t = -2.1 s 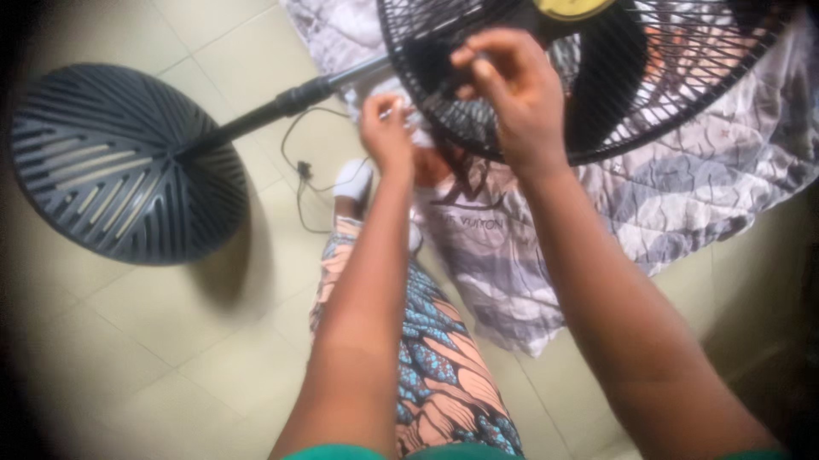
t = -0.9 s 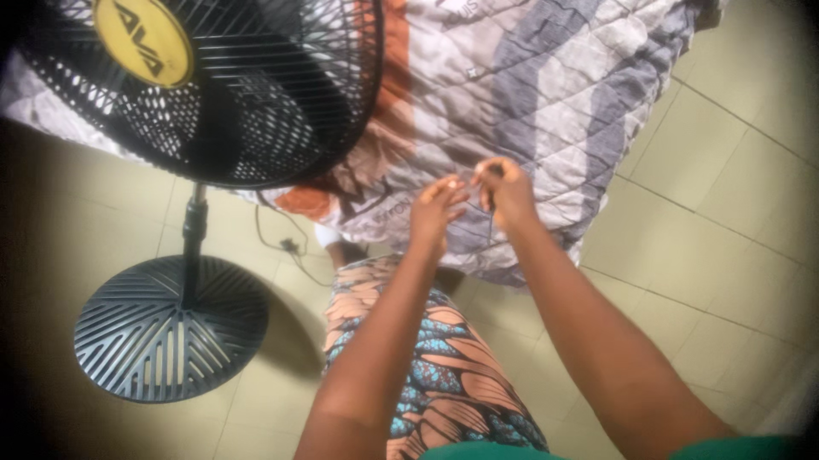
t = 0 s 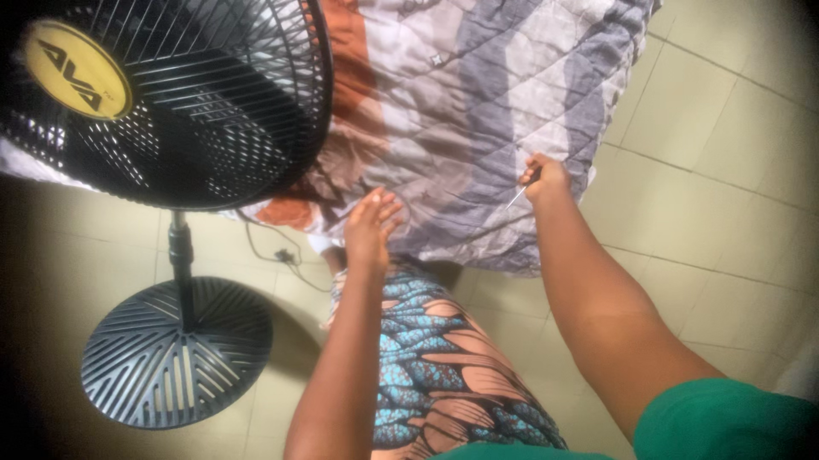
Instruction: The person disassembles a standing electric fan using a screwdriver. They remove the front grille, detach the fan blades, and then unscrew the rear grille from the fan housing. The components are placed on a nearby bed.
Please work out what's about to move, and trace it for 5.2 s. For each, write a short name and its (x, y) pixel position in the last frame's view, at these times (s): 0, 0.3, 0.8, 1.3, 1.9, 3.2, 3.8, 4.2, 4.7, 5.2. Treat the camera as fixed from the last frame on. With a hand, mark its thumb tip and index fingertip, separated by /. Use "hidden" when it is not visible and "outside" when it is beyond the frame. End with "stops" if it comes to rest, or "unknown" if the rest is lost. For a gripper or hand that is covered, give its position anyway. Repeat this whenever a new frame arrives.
black-handled screwdriver: (529, 183) (527, 177) (401, 171) (297, 218) (283, 217) (276, 220) (304, 182) (275, 211) (262, 200) (270, 201)
left hand: (377, 198)/(381, 189) (372, 203)/(379, 194) (255, 199)/(288, 179) (267, 178)/(300, 162) (269, 177)/(304, 165) (272, 177)/(308, 170) (273, 177)/(308, 166) (279, 177)/(310, 170) (282, 167)/(322, 168) (274, 172)/(316, 156)
right hand: (536, 153)/(536, 156) (542, 144)/(538, 145) (436, 164)/(423, 166) (298, 225)/(290, 203) (282, 226)/(274, 203) (271, 222)/(262, 202) (299, 189)/(299, 176) (278, 216)/(267, 198) (269, 217)/(265, 180) (270, 210)/(273, 199)

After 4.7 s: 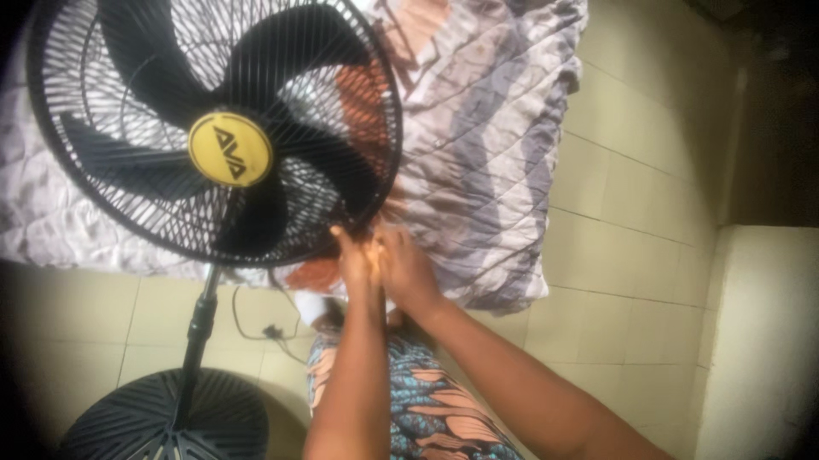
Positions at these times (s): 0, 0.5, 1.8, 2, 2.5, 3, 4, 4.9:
black-handled screwdriver: (377, 240) (383, 241) (381, 246) (394, 259) (386, 244) (393, 242) (390, 265) (386, 263)
left hand: (336, 229)/(365, 228) (329, 233)/(358, 219) (330, 231)/(361, 218) (328, 232)/(357, 220) (331, 232)/(359, 221) (330, 237)/(345, 225) stops
right hand: (382, 253)/(381, 225) (382, 248)/(385, 239) (383, 255)/(384, 242) (386, 262)/(392, 251) (388, 249)/(388, 244) (401, 238)/(398, 236) (385, 268)/(380, 250) (382, 266)/(376, 251)

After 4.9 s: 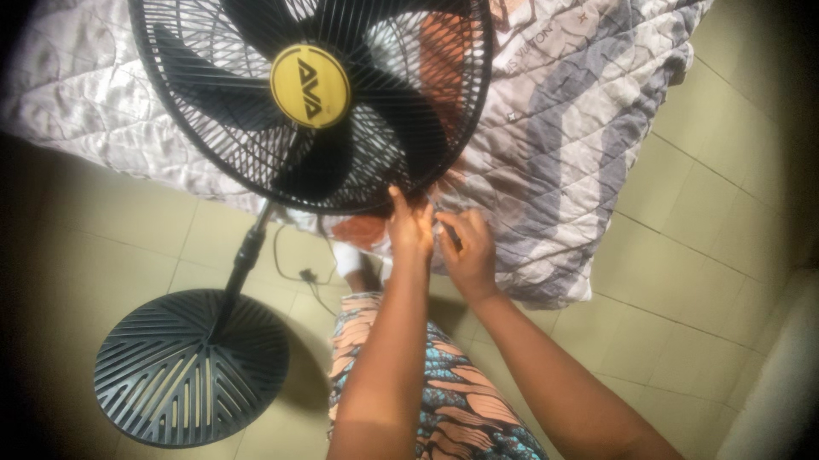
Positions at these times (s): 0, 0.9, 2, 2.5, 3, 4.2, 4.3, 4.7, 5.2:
black-handled screwdriver: (447, 230) (445, 237) (449, 213) (460, 208) (460, 212) (466, 207) (464, 207) (458, 216) (457, 209)
left hand: (392, 192)/(408, 189) (393, 192)/(411, 188) (398, 195)/(414, 190) (415, 193)/(430, 189) (420, 192)/(433, 183) stops
right hand: (442, 232)/(440, 215) (443, 240)/(438, 224) (448, 221)/(452, 205) (460, 217)/(462, 205) (467, 215)/(461, 209) (477, 209)/(477, 205) (471, 208)/(470, 205) (465, 213)/(460, 214) (453, 219)/(459, 211)

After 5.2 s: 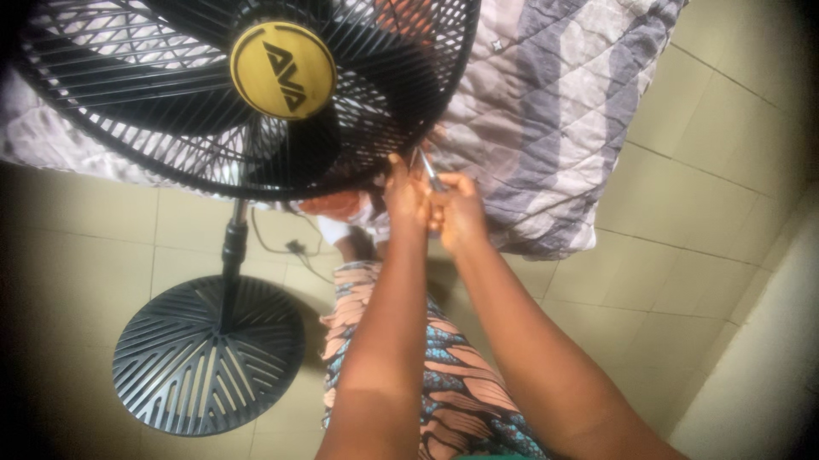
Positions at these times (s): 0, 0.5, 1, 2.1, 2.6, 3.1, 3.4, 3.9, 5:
black-handled screwdriver: (434, 178) (435, 186) (435, 180) (454, 173) (470, 166) (451, 155) (444, 145) (549, 159) (556, 194)
left hand: (394, 159)/(406, 148) (394, 158)/(415, 149) (390, 159)/(411, 144) (391, 157)/(412, 139) (393, 156)/(411, 137) (391, 162)/(402, 160) (396, 168)/(401, 167) (400, 167)/(405, 167) (396, 238)/(400, 208)
right hand: (430, 190)/(437, 179) (436, 176)/(429, 188) (441, 183)/(441, 181) (451, 182)/(455, 169) (448, 182)/(461, 167) (433, 173)/(438, 159) (423, 155)/(430, 156) (527, 152)/(536, 156) (538, 204)/(532, 205)

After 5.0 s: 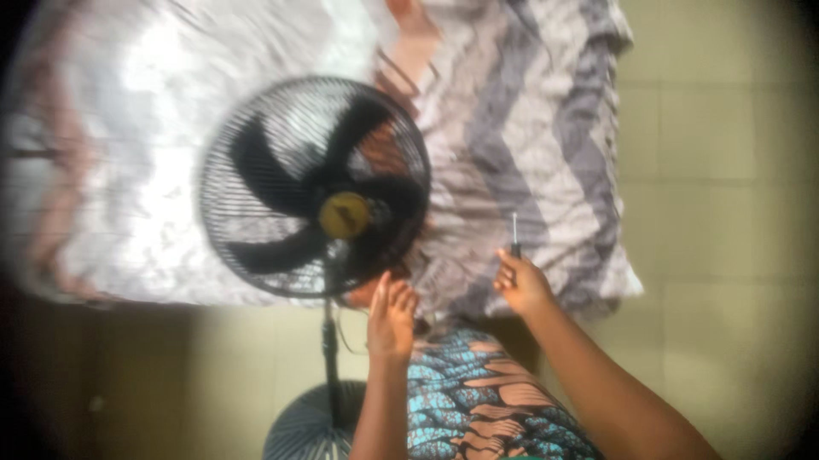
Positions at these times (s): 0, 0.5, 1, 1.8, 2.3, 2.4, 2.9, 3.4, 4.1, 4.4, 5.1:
black-handled screwdriver: (516, 243) (548, 222) (532, 229) (450, 174) (439, 156) (440, 159) (437, 160) (437, 158) (475, 182) (508, 202) hidden
front fan grille with yellow badge: (326, 198) (326, 198) (326, 198) (328, 204) (345, 207) (346, 207) (348, 208) (351, 206) (361, 219) (357, 236) outside
left hand: (378, 292)/(386, 275) (240, 381)/(257, 353) (211, 367)/(234, 339) (246, 271)/(225, 263) (262, 235)/(202, 230) (264, 236)/(202, 229) (265, 245)/(199, 233) (270, 253)/(205, 241) (253, 268)/(191, 257) (171, 345)/(115, 328) outside
right hand: (503, 253)/(501, 256) (532, 226)/(527, 228) (517, 235)/(508, 232) (436, 186)/(435, 174) (429, 161)/(433, 158) (429, 163)/(436, 161) (428, 160)/(427, 162) (429, 159)/(429, 158) (468, 179)/(464, 176) (498, 193)/(486, 183) (418, 328)/(395, 335)

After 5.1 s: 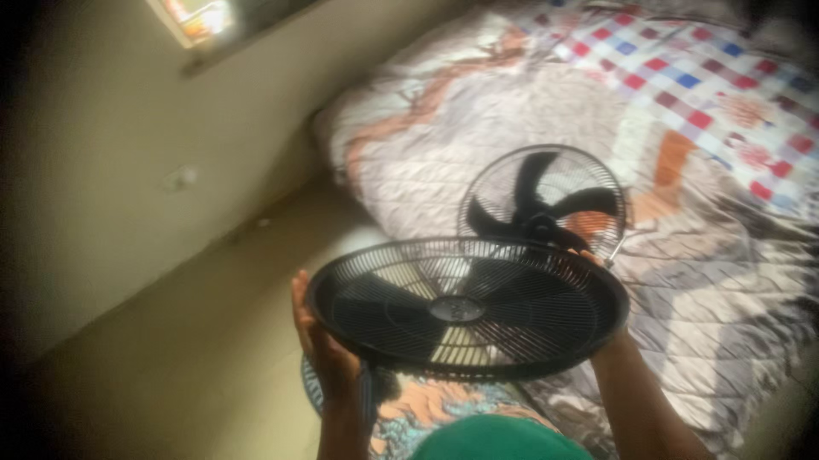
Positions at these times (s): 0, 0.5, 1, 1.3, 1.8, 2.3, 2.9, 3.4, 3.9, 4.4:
black-handled screwdriver: hidden hidden hidden hidden hidden (303, 275) (377, 202) (439, 153) (467, 140) (477, 132)
front fan grille with yellow badge: (463, 308) outside outside (154, 414) (166, 283) (183, 201) (297, 123) (383, 97) (429, 83) (442, 79)
left hand: (306, 321)/(299, 280) outside outside (67, 436)/(86, 398) (90, 294)/(108, 273) (145, 189)/(158, 185) (261, 111)/(269, 115) (345, 105)/(352, 109) (386, 94)/(391, 97) (398, 92)/(401, 94)
right hand: (601, 263)/(589, 254) (422, 374)/(409, 366) (346, 399)/(328, 393) (341, 362)/(331, 345) (328, 293)/(331, 280) (293, 272)/(304, 263) (371, 198)/(379, 193) (430, 153)/(435, 150) (463, 138)/(468, 135) (471, 130)/(476, 129)

